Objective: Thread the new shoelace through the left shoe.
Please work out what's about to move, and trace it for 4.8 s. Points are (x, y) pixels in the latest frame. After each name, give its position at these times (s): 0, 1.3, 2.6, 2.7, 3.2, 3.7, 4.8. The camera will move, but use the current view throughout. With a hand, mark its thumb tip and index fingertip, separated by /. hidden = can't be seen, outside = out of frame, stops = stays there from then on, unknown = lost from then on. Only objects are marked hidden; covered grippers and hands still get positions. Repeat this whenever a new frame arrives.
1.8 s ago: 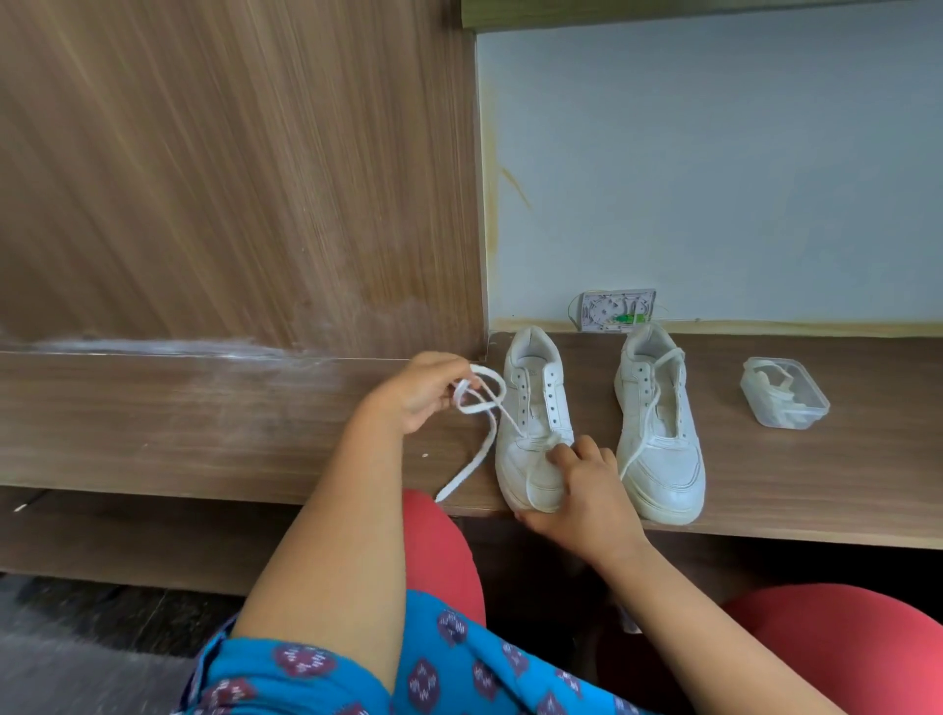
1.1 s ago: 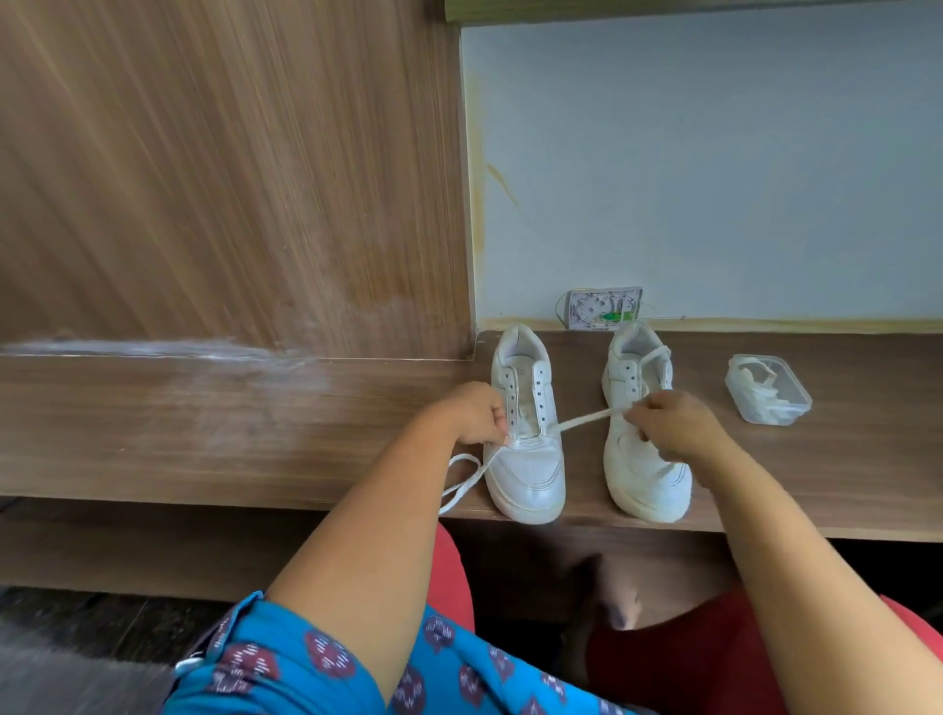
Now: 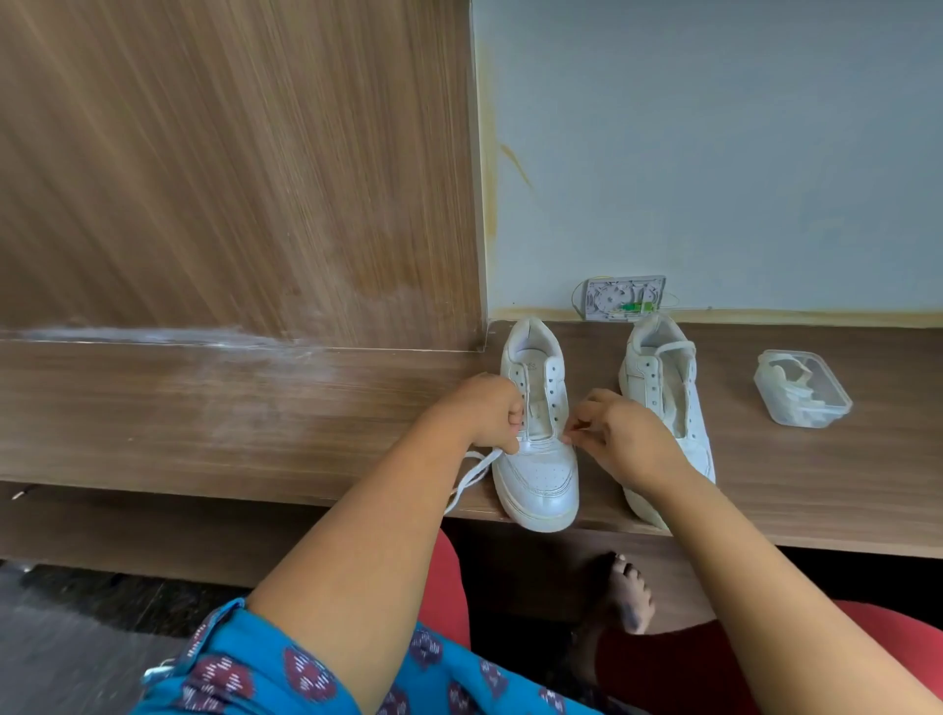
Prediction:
white shoelace: (530, 447) (532, 448) (542, 439) (541, 429) (607, 388) (550, 328) (521, 466)
left hand: (508, 446)/(511, 436) (516, 455)/(514, 444) (522, 428)/(524, 436) (517, 426)/(519, 431) (614, 319)/(606, 382) (527, 295)/(534, 318) (614, 388)/(622, 413)
right hand: (567, 438)/(571, 434) (579, 414)/(594, 448) (588, 421)/(600, 448) (604, 419)/(617, 448) (623, 388)/(628, 423) (717, 358)/(717, 394) (615, 390)/(611, 417)

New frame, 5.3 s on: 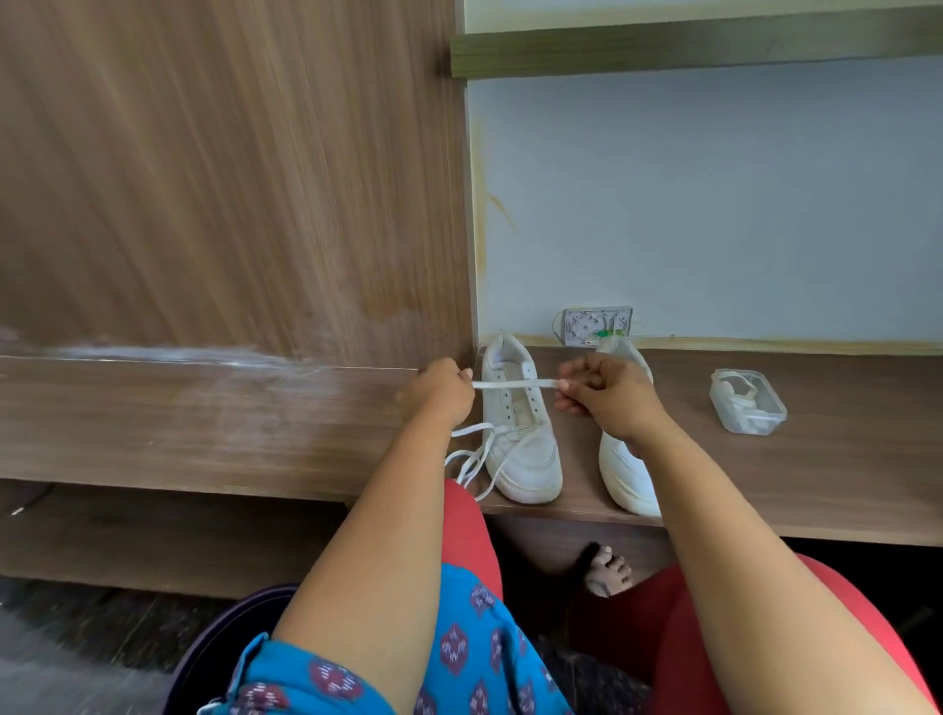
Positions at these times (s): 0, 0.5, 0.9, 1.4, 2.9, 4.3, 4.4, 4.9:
white shoelace: (486, 429) (473, 444) (484, 446) (487, 457) (483, 456) (488, 454) (488, 451) (458, 439)
left hand: (462, 365)/(457, 382) (523, 389)/(530, 380) (526, 400)/(532, 413) (512, 409)/(502, 410) (508, 415)/(502, 403) (466, 414)/(457, 420) (500, 396)/(480, 408) (426, 392)/(432, 396)
right hand: (561, 384)/(559, 380) (523, 368)/(526, 363) (537, 365)/(543, 349) (521, 391)/(530, 365) (519, 422)/(529, 392) (551, 403)/(520, 392) stops

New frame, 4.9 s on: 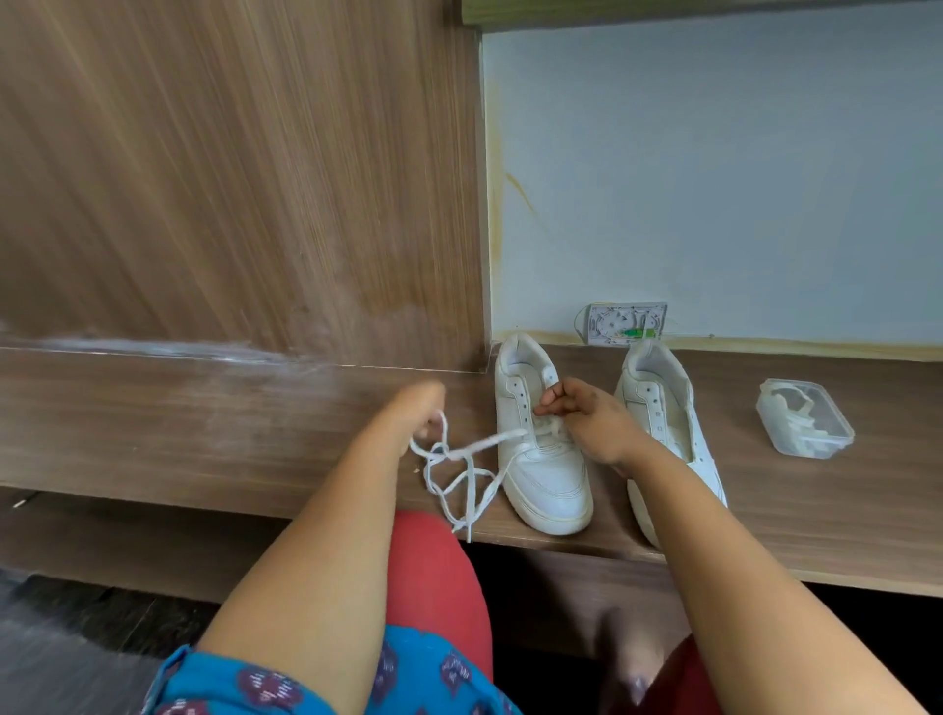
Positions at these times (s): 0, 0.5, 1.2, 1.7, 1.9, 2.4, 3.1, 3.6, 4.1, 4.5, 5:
white shoelace: (466, 460) (467, 457) (479, 467) (479, 467) (479, 467) (480, 473) (479, 468) (476, 469) (472, 465) (462, 467) (477, 453)
white sneaker: (539, 438) (539, 438) (528, 436) (528, 437) (529, 437) (526, 441) (529, 435) (526, 435) (527, 434) (521, 423) (529, 447)
left hand: (431, 404)/(437, 410) (483, 372)/(486, 378) (509, 430)/(508, 426) (510, 441)/(509, 429) (514, 433)/(513, 428) (505, 428)/(519, 419) (516, 431)/(518, 442) (520, 440)/(514, 437) (501, 420)/(490, 440) (439, 410)/(427, 399) (526, 392)/(526, 417)
right hand: (575, 421)/(545, 407) (584, 420)/(553, 403) (541, 437)/(538, 426) (533, 429)/(540, 435) (533, 428)/(536, 427) (528, 441)/(525, 433) (540, 430)/(533, 427) (529, 435)/(527, 430) (532, 437)/(539, 432) (502, 460)/(496, 451) (523, 394)/(515, 417)

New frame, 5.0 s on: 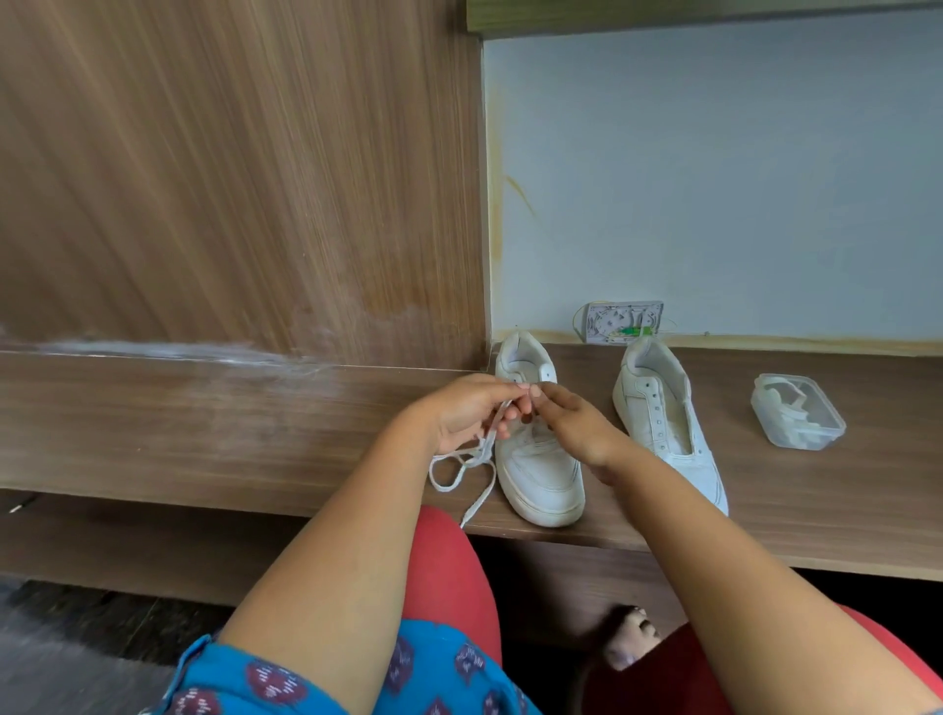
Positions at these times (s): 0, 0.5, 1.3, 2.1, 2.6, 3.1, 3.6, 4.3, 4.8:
white shoelace: (483, 448) (482, 457) (467, 447) (511, 439) (534, 420) (501, 427) (541, 437) (477, 482) (503, 455)
left hand: (530, 388)/(530, 412) (529, 368)/(534, 390) (517, 347)/(520, 371) (501, 313)/(508, 338) (537, 377)/(539, 403) (521, 344)/(538, 355) (499, 337)/(507, 351) (522, 363)/(531, 380) (532, 413)/(526, 422)
right hand: (528, 390)/(520, 412) (527, 366)/(517, 401) (546, 412)/(557, 381) (555, 398)/(574, 424) (539, 390)/(555, 415) (496, 441)/(523, 462) (461, 488)/(458, 485) (505, 480)/(490, 459) (537, 420)/(556, 407)

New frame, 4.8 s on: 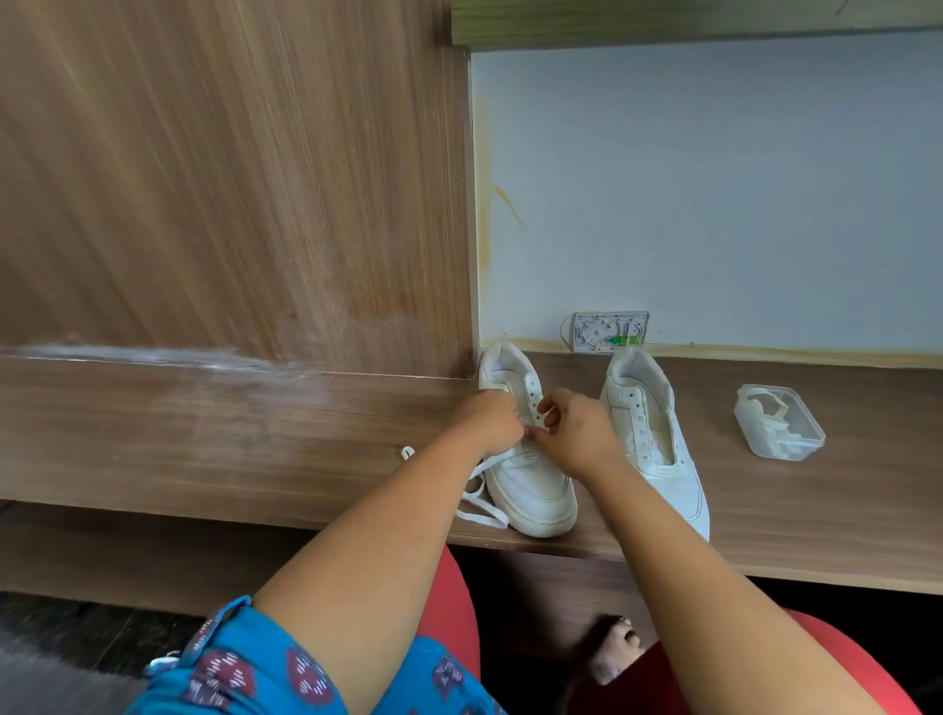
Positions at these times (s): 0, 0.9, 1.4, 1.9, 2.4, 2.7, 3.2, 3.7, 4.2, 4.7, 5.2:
white shoelace: (488, 464) (511, 459) (528, 453) (525, 453) (533, 450) (564, 414) (533, 440) (549, 429) (544, 435) (545, 435) (539, 444)
left hand: (517, 422)/(511, 431) (533, 419)/(531, 430) (537, 419)/(538, 428) (536, 420)/(530, 435) (535, 421)/(534, 435) (535, 423)/(537, 435) (528, 388)/(521, 404) (533, 418)/(533, 435) (524, 412)/(528, 425) (524, 425)/(521, 424) (526, 423)/(508, 420)
right hand: (522, 429)/(540, 416) (550, 430)/(550, 419) (548, 429)/(549, 417) (577, 392)/(575, 409) (568, 384)/(578, 406) (598, 377)/(596, 380) (557, 418)/(569, 426) (620, 362)/(613, 372) (580, 408)/(583, 419) (591, 421)/(599, 425) (560, 427)/(567, 431)

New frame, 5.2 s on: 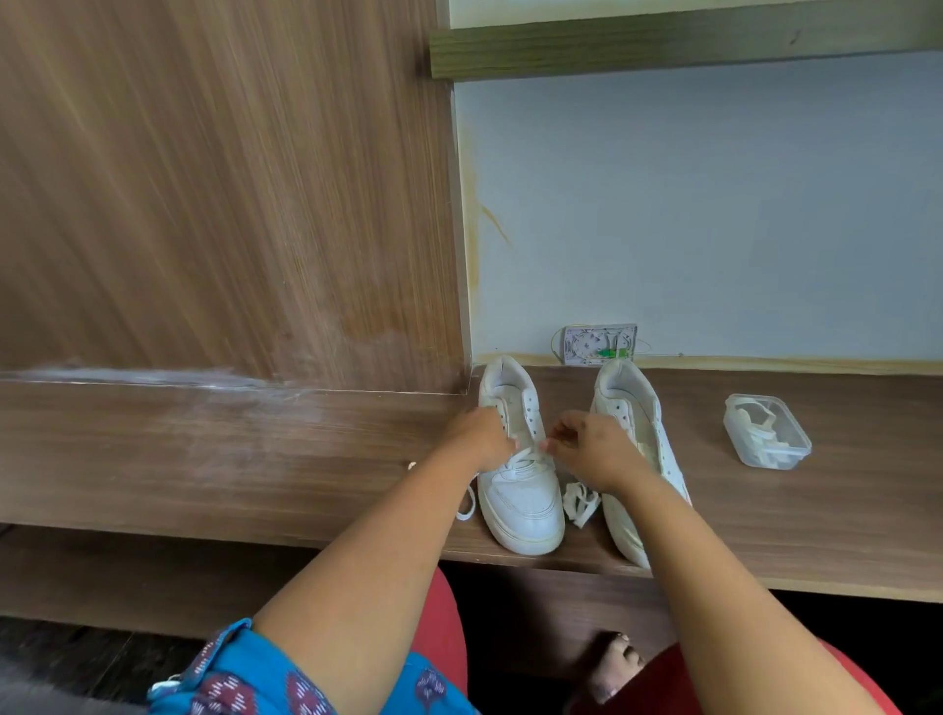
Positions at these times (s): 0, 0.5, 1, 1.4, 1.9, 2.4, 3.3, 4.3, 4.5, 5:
white shoelace: (528, 458) (521, 461) (519, 463) (574, 408) (555, 429) (465, 445) (498, 457) (516, 470) stops
left hand: (515, 438)/(498, 435) (490, 447)/(486, 452) (496, 440)/(484, 444) (570, 364)/(568, 415) (564, 360)/(573, 398) (408, 321)/(404, 357) (461, 406)/(463, 397) (484, 425)/(480, 426) (520, 442)/(490, 441) (512, 409)/(509, 410)
right hand: (548, 441)/(554, 445) (555, 437)/(565, 452) (553, 430)/(572, 457) (570, 386)/(574, 417) (598, 364)/(598, 383) (601, 378)/(609, 401) (565, 385)/(555, 342) (552, 399)/(553, 407) (532, 413)/(535, 427) (518, 415)/(516, 428)

